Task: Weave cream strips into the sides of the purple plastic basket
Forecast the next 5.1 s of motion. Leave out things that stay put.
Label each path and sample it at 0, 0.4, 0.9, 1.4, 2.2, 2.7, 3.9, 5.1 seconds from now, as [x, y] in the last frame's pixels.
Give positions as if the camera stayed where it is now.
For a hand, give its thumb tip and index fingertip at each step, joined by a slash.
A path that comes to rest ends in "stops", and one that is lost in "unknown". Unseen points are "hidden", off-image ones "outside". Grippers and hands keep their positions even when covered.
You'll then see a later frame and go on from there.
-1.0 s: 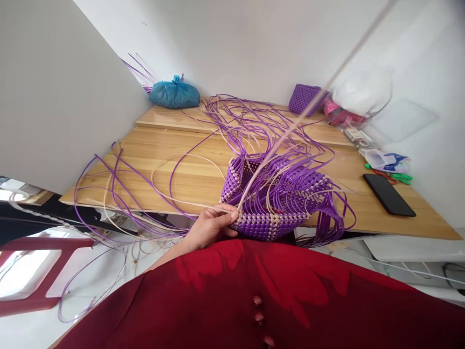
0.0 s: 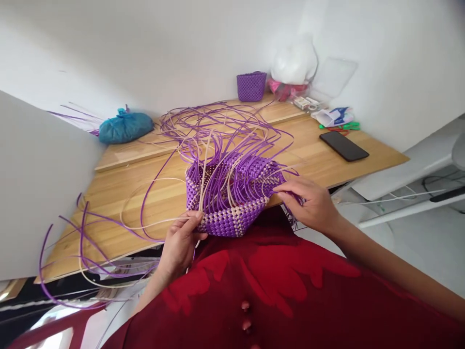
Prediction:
unfinished purple and cream woven basket: [232, 194] [227, 197] [225, 200] [227, 198] [231, 194] [227, 190] [227, 200] [223, 193]
cream plastic strip: [204, 177] [199, 181] [199, 190] [196, 193] [206, 189] hidden hidden hidden
left hand: [203, 215]/[202, 218] [197, 217]/[194, 216] [193, 220]/[193, 221] [181, 225]/[178, 226] [216, 224]/[218, 221] [254, 220]/[255, 200] [219, 166]/[231, 148] [240, 129]/[234, 140]
right hand: [283, 191]/[277, 192] [269, 202]/[264, 202] [270, 202]/[263, 201] [291, 201]/[283, 201] [281, 208]/[275, 209] [266, 211]/[259, 196] [255, 203]/[251, 218] [255, 210]/[252, 212]

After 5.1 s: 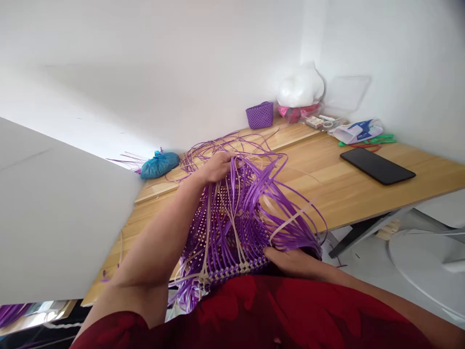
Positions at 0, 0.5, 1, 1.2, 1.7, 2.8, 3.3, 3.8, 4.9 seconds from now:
unfinished purple and cream woven basket: [229, 228] [233, 221] [234, 222] [234, 223] [230, 222] [233, 215] [215, 201] [237, 189] [227, 206]
left hand: [242, 163]/[239, 173] [245, 164]/[243, 168] [253, 166]/[253, 164] [249, 175]/[248, 162] [175, 208]/[178, 200] [191, 241]/[195, 207] [250, 235]/[255, 202] [246, 233]/[246, 199] [188, 225]/[188, 207]
right hand: [265, 247]/[263, 249] [260, 234]/[261, 241] [257, 232]/[258, 242] [258, 233]/[258, 241] [255, 230]/[252, 229] [261, 219]/[257, 221] unknown

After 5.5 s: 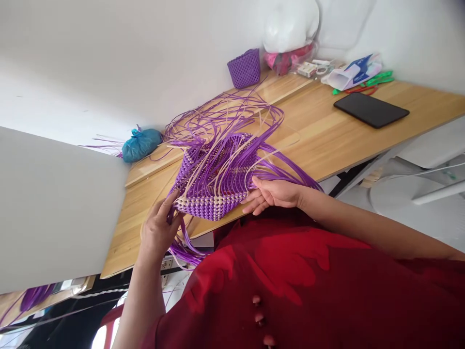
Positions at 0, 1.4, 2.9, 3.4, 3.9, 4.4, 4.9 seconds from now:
left hand: [182, 212]/[177, 192] [241, 203]/[239, 188] [254, 209]/[248, 207] [254, 206]/[249, 206] [253, 206]/[249, 205] [242, 205]/[241, 202] [250, 206]/[247, 204]
right hand: [251, 178]/[243, 204] [262, 201]/[251, 204] [237, 128]/[236, 131] [241, 129]/[240, 132] unknown

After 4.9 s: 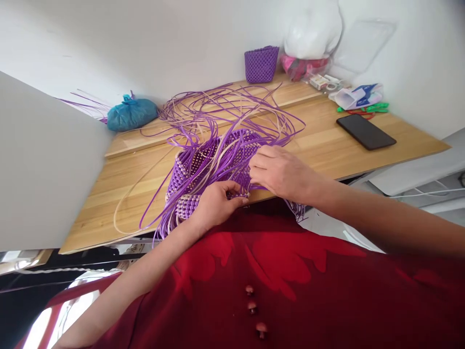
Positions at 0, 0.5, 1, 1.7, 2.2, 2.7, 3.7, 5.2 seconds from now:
unfinished purple and cream woven basket: [214, 174] [220, 173] [217, 171] [215, 174] [209, 174] [207, 175] stops
cream plastic strip: hidden [246, 184] [246, 186] [238, 187] [257, 216] [236, 201] [235, 202] [231, 203]
left hand: [247, 198]/[244, 196] [250, 195]/[245, 195] [246, 194]/[240, 195] [243, 193]/[236, 197] [241, 189]/[232, 192] [237, 190]/[230, 194] [236, 197]/[232, 201] [236, 187]/[232, 190]
right hand: [253, 179]/[257, 180] [248, 180]/[248, 185] [251, 187]/[238, 179] [240, 203]/[234, 174] [293, 224]/[297, 228] [247, 182]/[245, 183] [241, 185]/[238, 195] [245, 198]/[236, 204]

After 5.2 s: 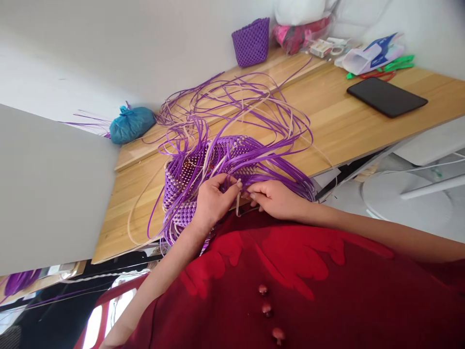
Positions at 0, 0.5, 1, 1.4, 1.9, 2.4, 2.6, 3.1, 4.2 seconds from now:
cream plastic strip: [238, 201] [245, 202] [245, 200] [242, 201] [244, 203] [248, 205] stops
left hand: [240, 184]/[237, 188] [245, 188]/[241, 192] [253, 188]/[244, 193] [249, 186]/[242, 191] [253, 190]/[246, 194] [252, 194]/[247, 195] [252, 192]/[247, 194] stops
right hand: [253, 194]/[244, 201] [250, 192]/[251, 202] [255, 191]/[263, 201] [255, 193]/[257, 204] [252, 183]/[248, 188] [252, 182]/[248, 186] [253, 181]/[249, 184] [260, 194]/[257, 194] [250, 199]/[260, 198]

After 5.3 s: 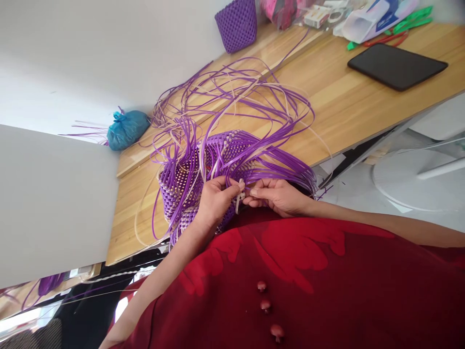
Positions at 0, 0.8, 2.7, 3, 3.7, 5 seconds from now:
cream plastic strip: [238, 201] [247, 195] hidden [250, 156] [252, 152] [245, 154]
left hand: [246, 184]/[240, 189] [245, 181]/[240, 187] [247, 184]/[242, 189] [247, 184]/[242, 189] [248, 185]/[244, 191] [251, 192]/[243, 193]
right hand: [245, 193]/[255, 194] [251, 205]/[257, 208] unknown

